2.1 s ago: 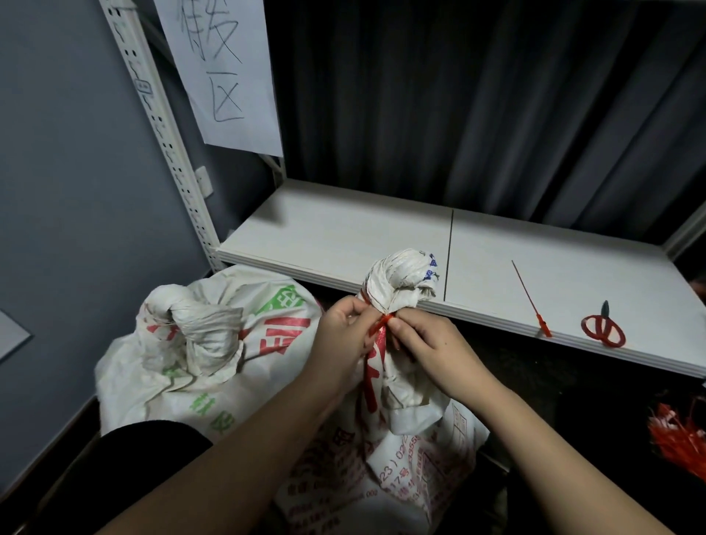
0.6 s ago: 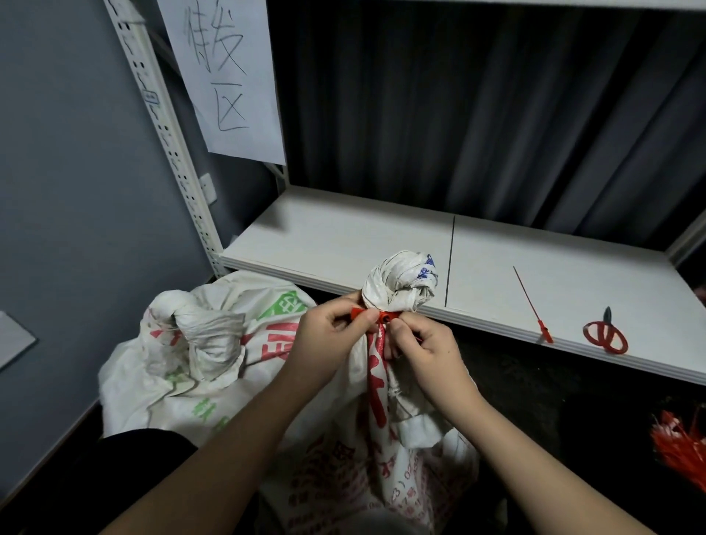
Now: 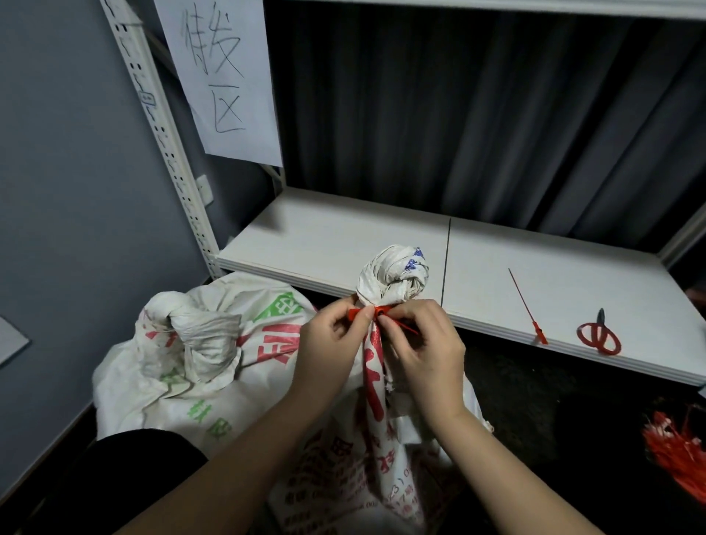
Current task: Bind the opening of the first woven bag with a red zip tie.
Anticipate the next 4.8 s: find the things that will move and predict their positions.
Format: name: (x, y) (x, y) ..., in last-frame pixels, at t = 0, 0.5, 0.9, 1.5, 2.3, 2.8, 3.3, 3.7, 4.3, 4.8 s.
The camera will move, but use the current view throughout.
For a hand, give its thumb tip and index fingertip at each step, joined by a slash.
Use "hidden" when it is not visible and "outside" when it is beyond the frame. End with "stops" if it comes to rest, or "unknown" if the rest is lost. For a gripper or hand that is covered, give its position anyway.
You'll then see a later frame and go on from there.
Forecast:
left hand: (374, 305)/(367, 322) (370, 304)/(360, 323) (361, 299)/(349, 316) (364, 300)/(353, 318) (382, 305)/(365, 320) (373, 309)/(371, 318) (374, 300)/(362, 317) (373, 302)/(362, 318) stops
right hand: (384, 313)/(389, 317) (387, 314)/(386, 315) (385, 313)/(385, 316) (378, 314)/(382, 308) (404, 307)/(395, 303) (405, 308)/(400, 304) (389, 303)/(389, 305) (392, 308)/(389, 307) (386, 305)/(387, 313) (384, 305)/(387, 311)

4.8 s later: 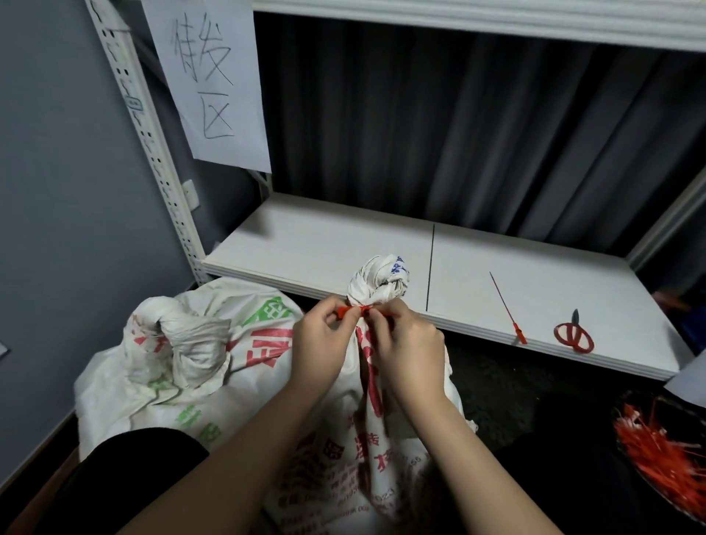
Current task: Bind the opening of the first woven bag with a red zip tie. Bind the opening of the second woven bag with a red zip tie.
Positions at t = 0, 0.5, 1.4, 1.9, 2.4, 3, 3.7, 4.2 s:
white woven bag with red and blue print: (362, 425) (363, 424) (362, 415) (355, 402) stops
red zip tie: (362, 310) (362, 313) (359, 348) (368, 344) stops
red zip tie: (511, 315) (511, 315) (511, 315) (511, 315) (511, 315) (515, 316) (443, 203) (289, 241)
left hand: (360, 307)/(351, 321) (355, 311)/(350, 325) (354, 348)/(351, 354) (438, 260)/(437, 262) (529, 306)/(528, 310) (498, 315)/(499, 321) (466, 215)/(467, 225) (295, 280)/(299, 289)
right hand: (374, 308)/(376, 313) (377, 309)/(378, 314) (383, 355)/(367, 347) (487, 309)/(482, 319) (559, 319)/(552, 323) (523, 336)/(519, 340) (481, 232)/(475, 243) (281, 258)/(277, 282)

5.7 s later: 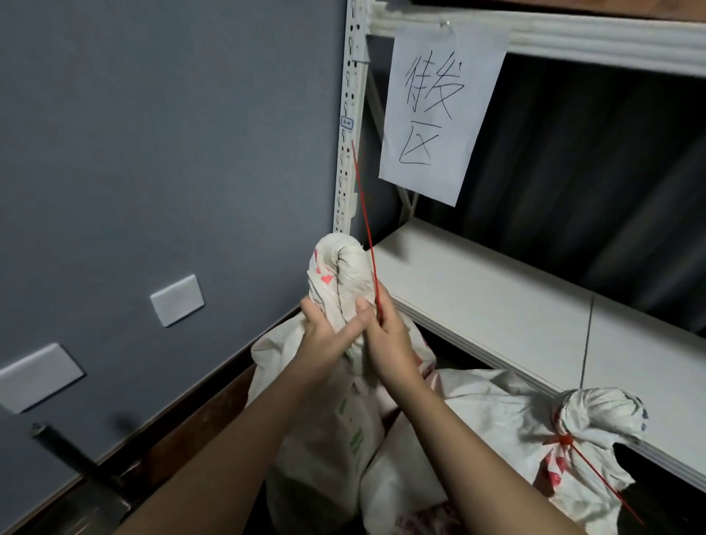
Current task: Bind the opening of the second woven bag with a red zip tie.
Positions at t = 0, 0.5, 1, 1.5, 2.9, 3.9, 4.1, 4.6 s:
white woven bag with green and red print: (331, 392) (326, 401) (332, 400) (335, 407) (331, 404) (330, 406) (325, 401) (322, 402)
red zip tie: (373, 265) (380, 279) (375, 283) hidden (364, 314) (363, 329) (364, 332) (355, 328)
left hand: (368, 308)/(334, 300) (355, 301)/(330, 285) (361, 304)/(333, 281) (371, 313)/(348, 295) (361, 301)/(332, 290) (355, 317)/(333, 260) (318, 303)/(323, 292) (291, 320)/(287, 327)
right hand: (357, 297)/(356, 269) (371, 313)/(362, 305) (389, 289)/(385, 305) (381, 304)/(378, 308) (369, 317)/(372, 310) (332, 315)/(345, 304) (338, 317)/(350, 311) (336, 319)/(351, 317)

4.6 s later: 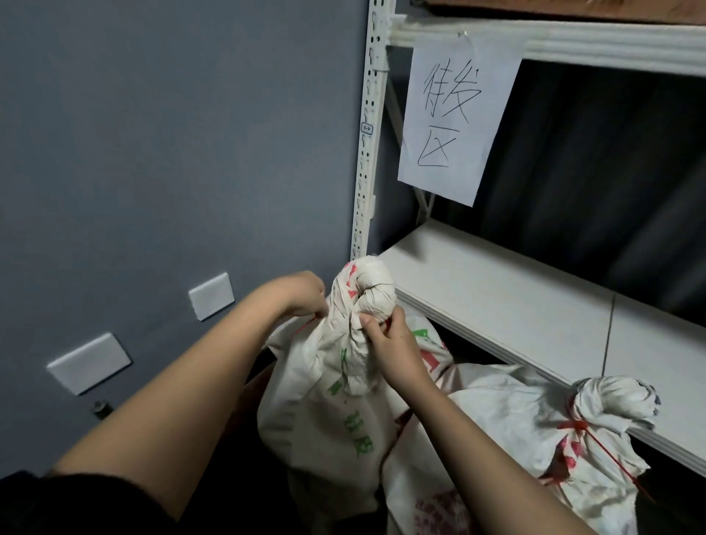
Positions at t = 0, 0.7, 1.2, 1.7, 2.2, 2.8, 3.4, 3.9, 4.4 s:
left hand: (321, 312)/(317, 318) (351, 298)/(357, 310) (366, 303)/(370, 315) (361, 295)/(359, 302) (362, 299)/(358, 302) (365, 302)/(359, 305) (365, 303)/(358, 307) (367, 305)/(365, 311) (360, 307)/(362, 316)
right hand: (362, 311)/(375, 310) (388, 309)/(377, 310) (383, 301)/(383, 307) (390, 312)/(393, 304) (395, 318)/(395, 306) (400, 317)/(397, 306) (401, 317)/(396, 306) (410, 312)/(394, 305) (388, 308)/(385, 309)

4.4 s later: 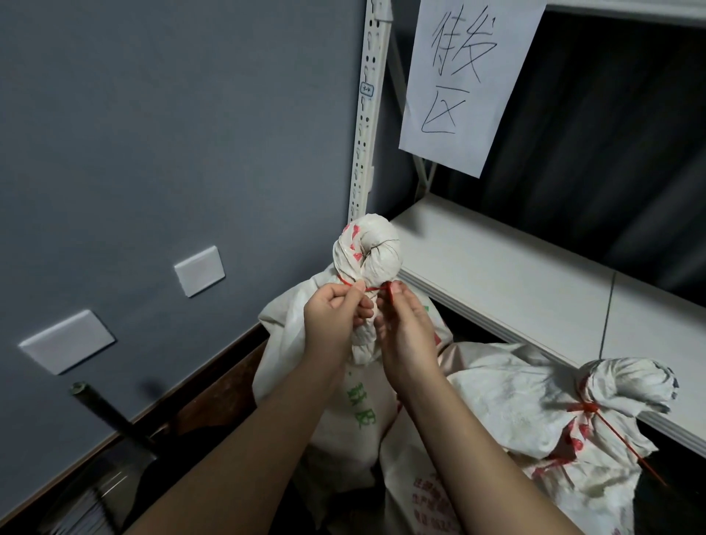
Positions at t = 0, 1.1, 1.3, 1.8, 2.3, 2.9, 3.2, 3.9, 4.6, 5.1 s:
left hand: (361, 284)/(363, 293) (365, 279)/(366, 289) (368, 280)/(371, 293) (361, 279)/(360, 294) (355, 279)/(362, 284) (356, 277)/(357, 293) (354, 278)/(357, 291) (360, 289)/(359, 299) (375, 298)/(364, 298) (368, 286)/(367, 299)
right hand: (391, 285)/(388, 285) (392, 283)/(377, 290) (387, 287)/(374, 295) (378, 286)/(385, 296) (374, 294)/(372, 314) (376, 303)/(379, 319) (377, 295)/(379, 317) (370, 292)/(368, 314) (380, 292)/(374, 315) (385, 294)/(387, 321)

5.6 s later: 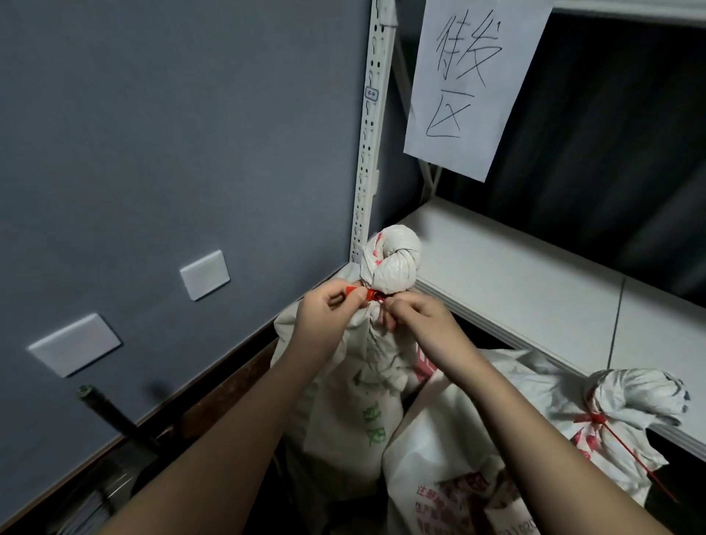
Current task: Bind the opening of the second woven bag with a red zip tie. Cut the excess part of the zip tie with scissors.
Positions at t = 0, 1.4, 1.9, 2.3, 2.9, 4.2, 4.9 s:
white woven bag with green and red print: (355, 388) (357, 382) (350, 380) (348, 373) (415, 323) stops
red zip tie: (371, 295) (375, 294) (366, 292) (354, 287) (350, 310) hidden hidden
left hand: (360, 290)/(362, 307) (370, 288)/(364, 303) (358, 289)/(356, 306) (343, 283)/(344, 302) (441, 242)/(446, 253) outside outside
right hand: (385, 302)/(387, 327) (388, 299)/(388, 316) (375, 302)/(373, 316) (359, 316)/(363, 300) (465, 321)/(463, 328) outside outside

